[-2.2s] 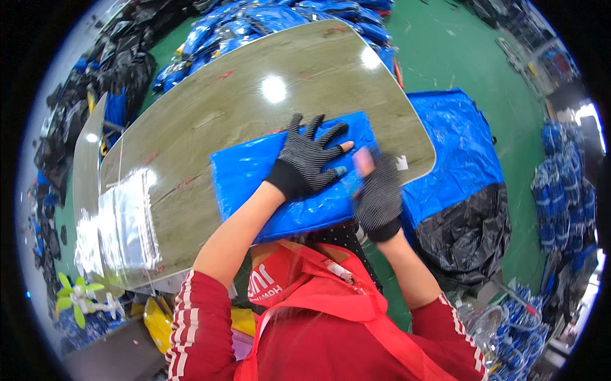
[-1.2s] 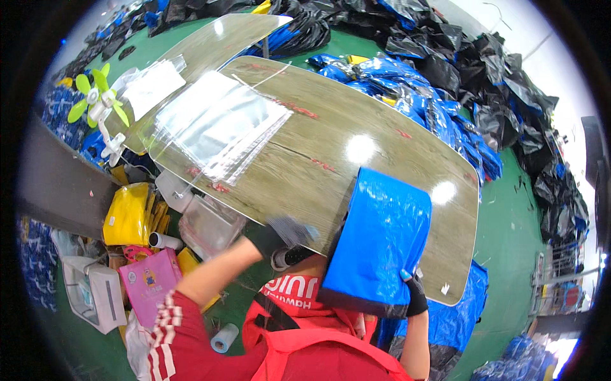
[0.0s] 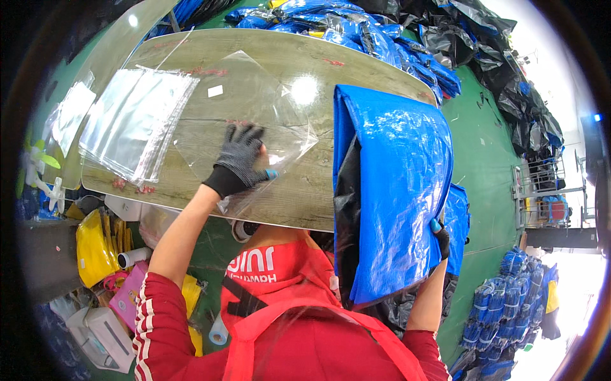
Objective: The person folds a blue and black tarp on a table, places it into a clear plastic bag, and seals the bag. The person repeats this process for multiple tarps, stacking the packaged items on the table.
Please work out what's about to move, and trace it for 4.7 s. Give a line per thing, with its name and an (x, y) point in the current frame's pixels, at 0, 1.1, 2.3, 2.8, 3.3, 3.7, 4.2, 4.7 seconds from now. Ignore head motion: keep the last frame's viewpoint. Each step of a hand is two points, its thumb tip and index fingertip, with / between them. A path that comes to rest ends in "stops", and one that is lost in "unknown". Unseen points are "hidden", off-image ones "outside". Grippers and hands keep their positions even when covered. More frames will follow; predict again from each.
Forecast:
folded blue and black tarp: (393, 190) (366, 225) (282, 227) (286, 229) (281, 228) (295, 232) (306, 234) (312, 238)
clear plastic bag: (246, 129) (256, 136) (266, 122) (302, 114) (307, 117) (323, 142) (332, 164) (338, 177)
left hand: (259, 155)/(261, 140) (276, 164)/(273, 160) (269, 175)/(275, 156) (268, 178)/(270, 158) (246, 162)/(247, 158) (265, 183)/(265, 178) (264, 170)/(262, 172) (254, 160)/(260, 167)
right hand: (431, 223)/(421, 207) (409, 231)/(403, 221) (323, 151)/(324, 161) (349, 171)/(337, 171) (335, 204)/(335, 201) (351, 184)/(338, 181) (349, 235)/(339, 223) (383, 193)/(378, 209)

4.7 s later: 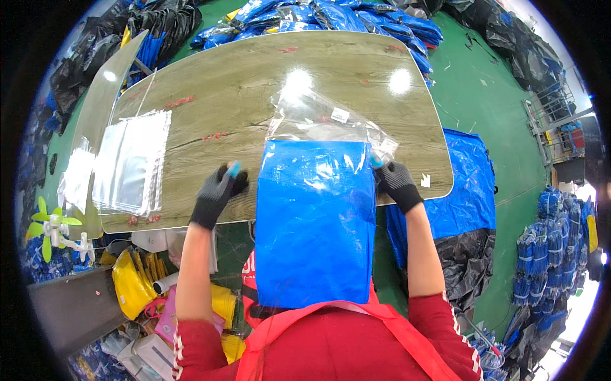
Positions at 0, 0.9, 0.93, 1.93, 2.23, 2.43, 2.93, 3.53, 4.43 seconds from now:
folded blue and black tarp: (315, 224) (322, 221) (320, 221) (313, 210) (308, 227) (333, 226) (321, 219) (320, 158) (321, 102)
clear plastic bag: (323, 157) (313, 175) (312, 174) (314, 184) (311, 197) (333, 195) (320, 204) (309, 144) (318, 109)
left hand: (233, 166)/(243, 170) (290, 249)/(284, 220) (285, 255)/(279, 224) (284, 275)/(275, 250) (281, 231)/(277, 204) (300, 256)/(296, 216) (276, 237)/(275, 212) (302, 223)/(301, 210) (249, 103)/(192, 32)
right hand: (373, 159)/(377, 178) (368, 204)/(355, 193) (364, 213)/(357, 195) (354, 266)/(351, 249) (356, 264)/(351, 251) (384, 204)/(366, 198) (366, 214)/(358, 190) (396, 237)/(381, 187) (439, 81)/(420, 70)

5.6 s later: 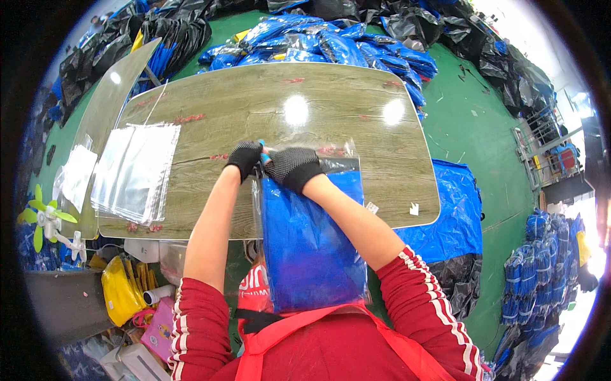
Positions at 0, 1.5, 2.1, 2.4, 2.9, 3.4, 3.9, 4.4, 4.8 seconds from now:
thin adhesive backing strip: hidden (278, 146) (496, 167) (392, 146) stops
left hand: (269, 146)/(264, 153) (261, 162)/(269, 162) (308, 191)/(314, 173) (324, 195)/(338, 175) (303, 196)/(310, 176) (289, 193)/(295, 175) (290, 190)/(304, 173) (318, 190)/(331, 176) (335, 194)/(336, 178)
right hand: (263, 158)/(275, 160) (289, 149)/(290, 147) (474, 136)/(473, 134) (350, 159)/(348, 160) (345, 196)/(345, 177) (327, 159)/(327, 149) (326, 156)/(329, 150) (354, 151)/(364, 162) (354, 174)/(352, 173)

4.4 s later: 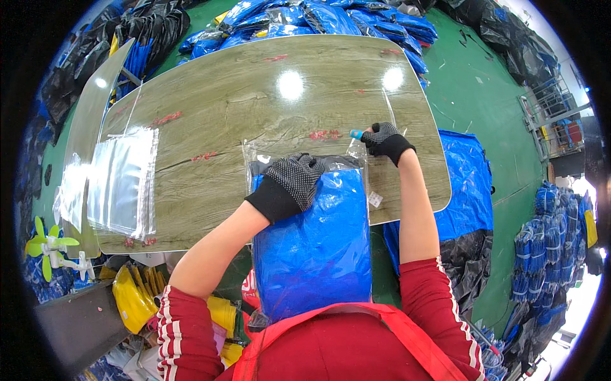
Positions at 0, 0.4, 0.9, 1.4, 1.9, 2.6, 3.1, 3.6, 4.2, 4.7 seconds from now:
folded blue and black tarp: (313, 236) (311, 238) (309, 240) (310, 242) (309, 241) (309, 246) (272, 224) (393, 9) hidden hidden
clear plastic bag: (312, 229) (311, 232) (309, 238) (310, 240) (309, 239) (309, 244) (273, 221) (393, 9) hidden hidden
blue and black tarp with black straps: (458, 224) (458, 224) (458, 224) (458, 224) (458, 224) (458, 224) (458, 224) (455, 204) (423, 206) (313, 204)
left hand: (312, 184)/(326, 166) (332, 187)/(332, 168) (268, 185)/(270, 168) (270, 178)/(271, 167) (264, 177)/(266, 165) (258, 180)/(254, 167) (224, 179)/(230, 171) (304, 63)/(317, 70) (185, 53)/(203, 40) (85, 200)/(79, 183)
right hand: (351, 132)/(364, 143) (353, 161)/(351, 160) (313, 160)/(319, 132) (307, 181)/(304, 162) (275, 163)/(277, 153) (301, 179)/(331, 151) (412, 222)/(416, 219) (462, 185)/(462, 182) (270, 334)/(256, 327) (447, 167)/(462, 162)

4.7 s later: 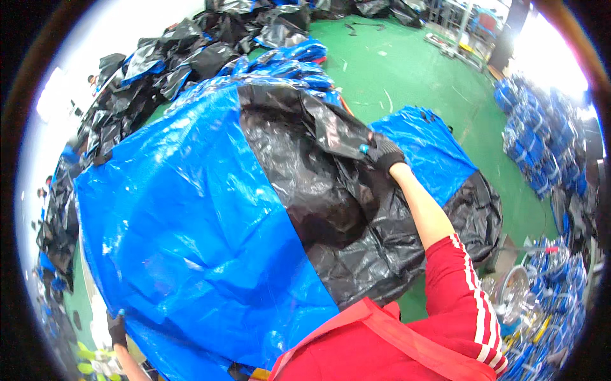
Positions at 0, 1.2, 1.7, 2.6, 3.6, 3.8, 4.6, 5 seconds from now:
blue and black tarp with black straps: (248, 224) (238, 232) (243, 226) (263, 238) (272, 215) (262, 211) (209, 261) (218, 248)
left hand: (118, 308)/(109, 298) (252, 178)/(252, 164) (116, 216)/(109, 206) (168, 275)/(166, 273) (294, 186)/(286, 158) (341, 188)/(342, 158) (170, 371)/(166, 365) (141, 339)/(127, 339)
right hand: (364, 141)/(375, 128) (312, 149)/(298, 147) (345, 173)/(333, 173) (333, 158)/(331, 142) (390, 210)/(365, 198) (357, 190)/(353, 184) (315, 151)/(321, 143) (315, 158)/(323, 143)

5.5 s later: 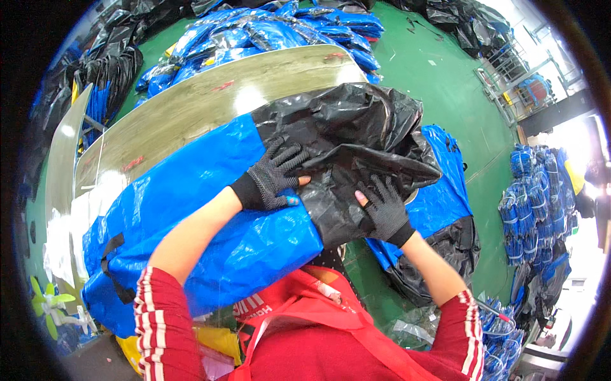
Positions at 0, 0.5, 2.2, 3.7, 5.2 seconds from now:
blue and black tarp with black straps: (258, 205) (277, 194) (264, 207) (198, 234) (258, 184)
left hand: (295, 198)/(309, 177) (317, 212)/(336, 199) (233, 220)/(216, 186) (233, 236)/(222, 202) (287, 148)/(273, 134)
right hand: (363, 226)/(354, 193) (333, 137)/(345, 128) (335, 142)/(349, 142) (259, 235)/(256, 187) (197, 250)/(190, 237)

